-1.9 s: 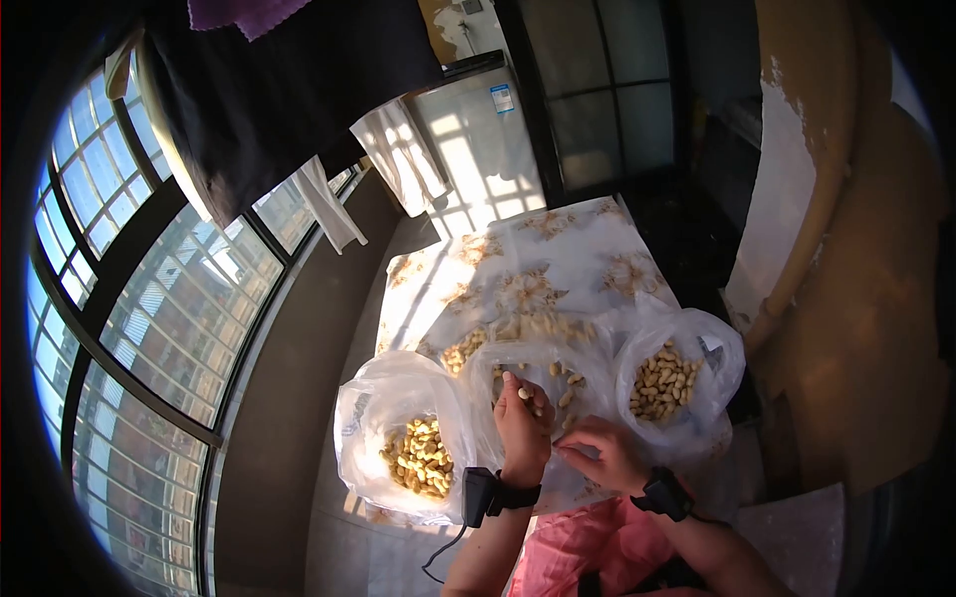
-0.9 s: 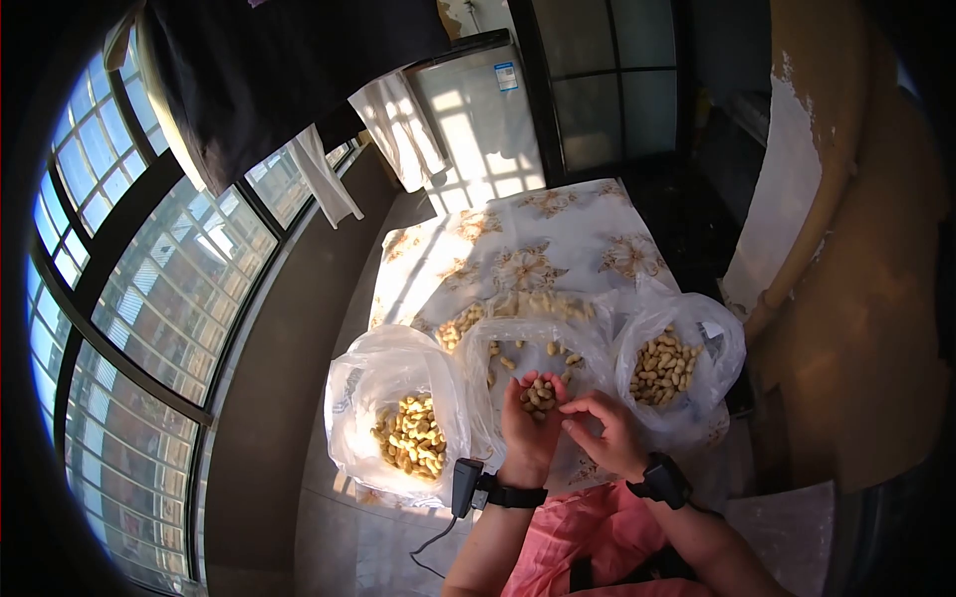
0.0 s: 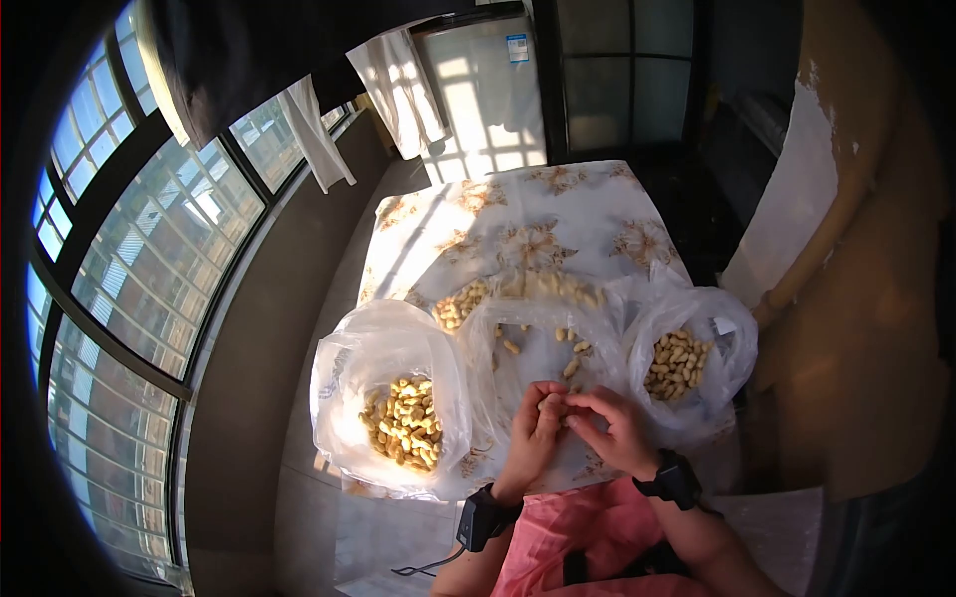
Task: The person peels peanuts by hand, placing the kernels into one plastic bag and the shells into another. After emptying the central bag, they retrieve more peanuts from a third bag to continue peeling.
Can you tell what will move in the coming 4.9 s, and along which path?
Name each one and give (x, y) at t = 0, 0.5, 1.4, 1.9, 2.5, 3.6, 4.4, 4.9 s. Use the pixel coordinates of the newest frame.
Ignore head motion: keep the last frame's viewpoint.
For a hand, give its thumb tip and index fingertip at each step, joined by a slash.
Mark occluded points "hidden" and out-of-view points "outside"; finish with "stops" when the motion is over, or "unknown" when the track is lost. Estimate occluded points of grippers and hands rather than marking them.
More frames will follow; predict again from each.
handful of peanuts: (558, 413) (559, 418) (545, 405) (535, 380) (526, 376) (539, 407) stops
left hand: (550, 391)/(563, 388) (544, 385)/(565, 392) (539, 390)/(550, 382) (540, 372)/(541, 354) (533, 370)/(532, 355) (560, 395)/(563, 391) (562, 398)/(563, 389) (567, 402)/(563, 391)
right hand: (572, 421)/(569, 403) (577, 411)/(577, 403) (585, 404)/(588, 396) (588, 401)/(590, 393) (590, 401)/(591, 393) (582, 411)/(582, 402) stops

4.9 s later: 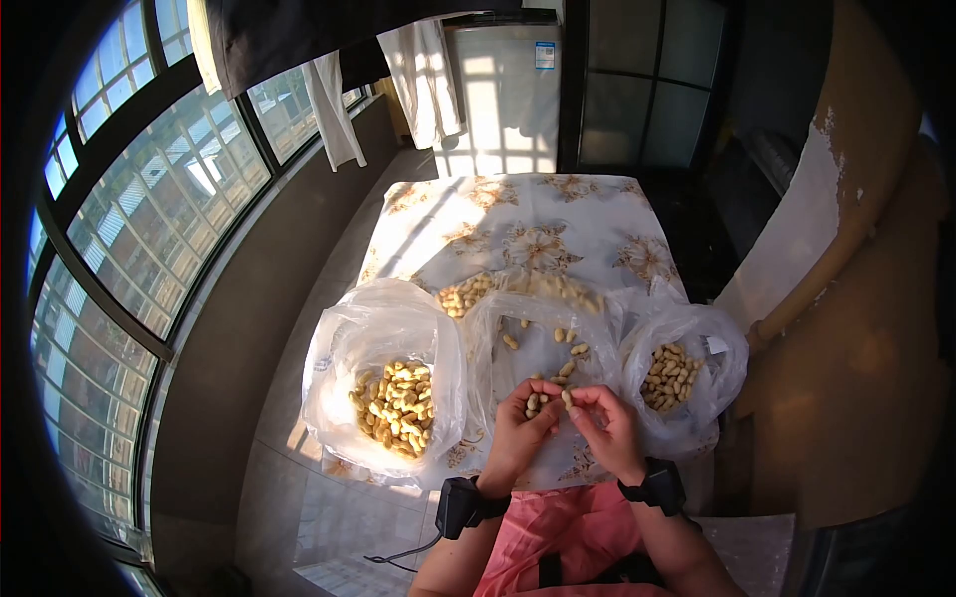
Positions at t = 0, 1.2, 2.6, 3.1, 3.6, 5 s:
handful of peanuts: (535, 403) (537, 397) (541, 397) (539, 397) hidden (543, 386)
peanut in shell: (566, 398) (570, 397) (569, 402) (576, 401) (476, 415) hidden
left hand: (562, 401)/(560, 390) (551, 393)/(555, 383) (556, 396)/(557, 385) (555, 392)/(559, 383) (556, 394)/(555, 381) (508, 362)/(549, 356)
right hand: (573, 410)/(573, 398) (574, 409)/(576, 394) (572, 413)/(576, 392) (577, 413)/(580, 398) (482, 428)/(492, 414) (566, 394)/(577, 371)

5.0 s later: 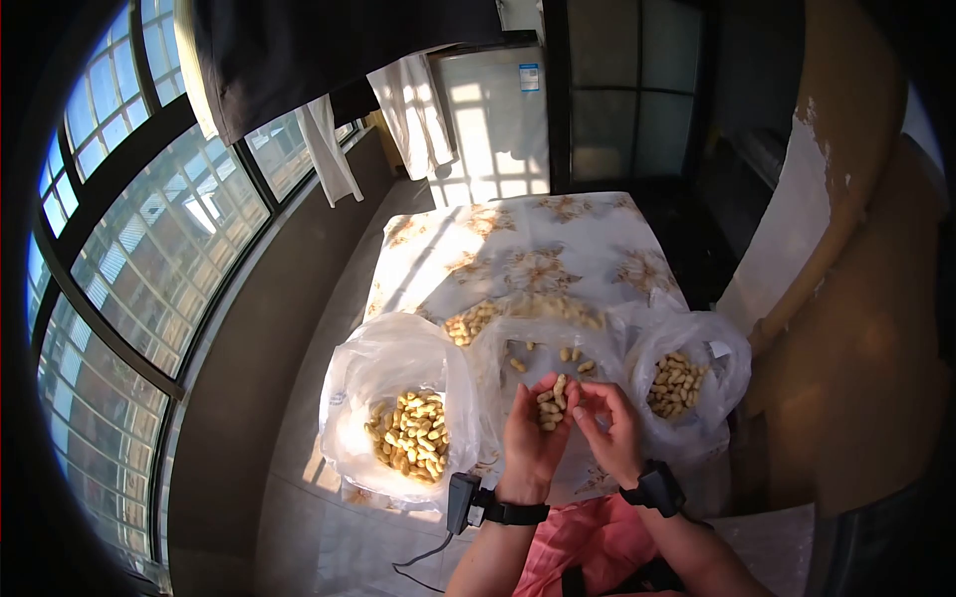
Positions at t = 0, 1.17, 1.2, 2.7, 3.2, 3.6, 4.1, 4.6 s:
left hand: (515, 385)/(554, 376) (484, 401)/(525, 379) (487, 401)/(525, 379) (536, 441)/(537, 416) (536, 442)/(539, 425) (534, 443)/(540, 421) (545, 445)/(547, 432) (534, 443)/(534, 424)
right hand: (573, 411)/(583, 388) (577, 414)/(578, 401) (578, 413)/(578, 401) (574, 427)/(575, 415) stops

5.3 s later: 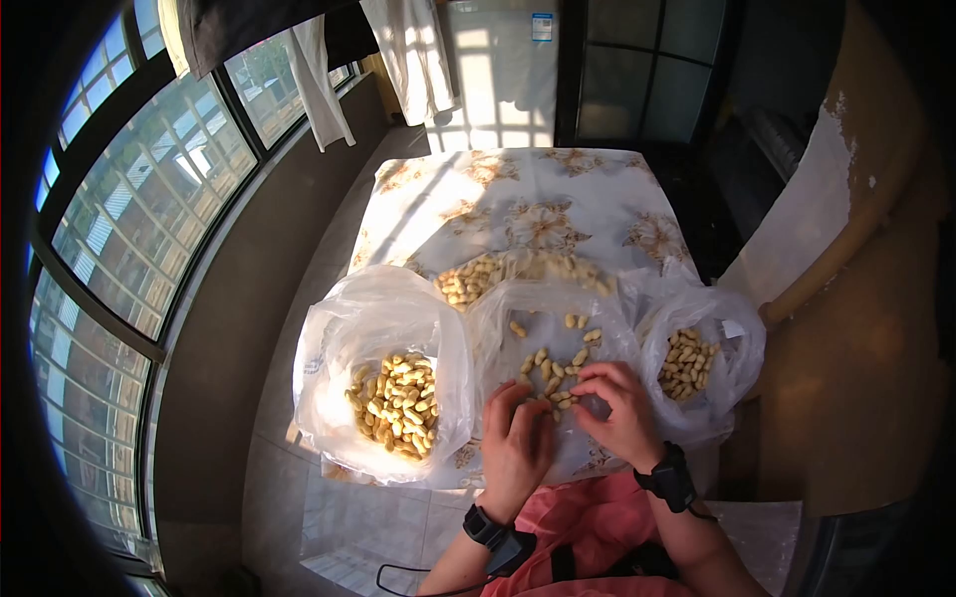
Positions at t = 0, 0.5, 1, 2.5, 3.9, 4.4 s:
peanut in shell: (565, 403) (562, 408) (562, 412) (565, 412) (698, 365) hidden
right hand: (581, 407)/(582, 393) (574, 412)/(578, 402) (568, 420)/(573, 407) (566, 421)/(571, 406) (698, 377)/(710, 365) (560, 420)/(558, 413)

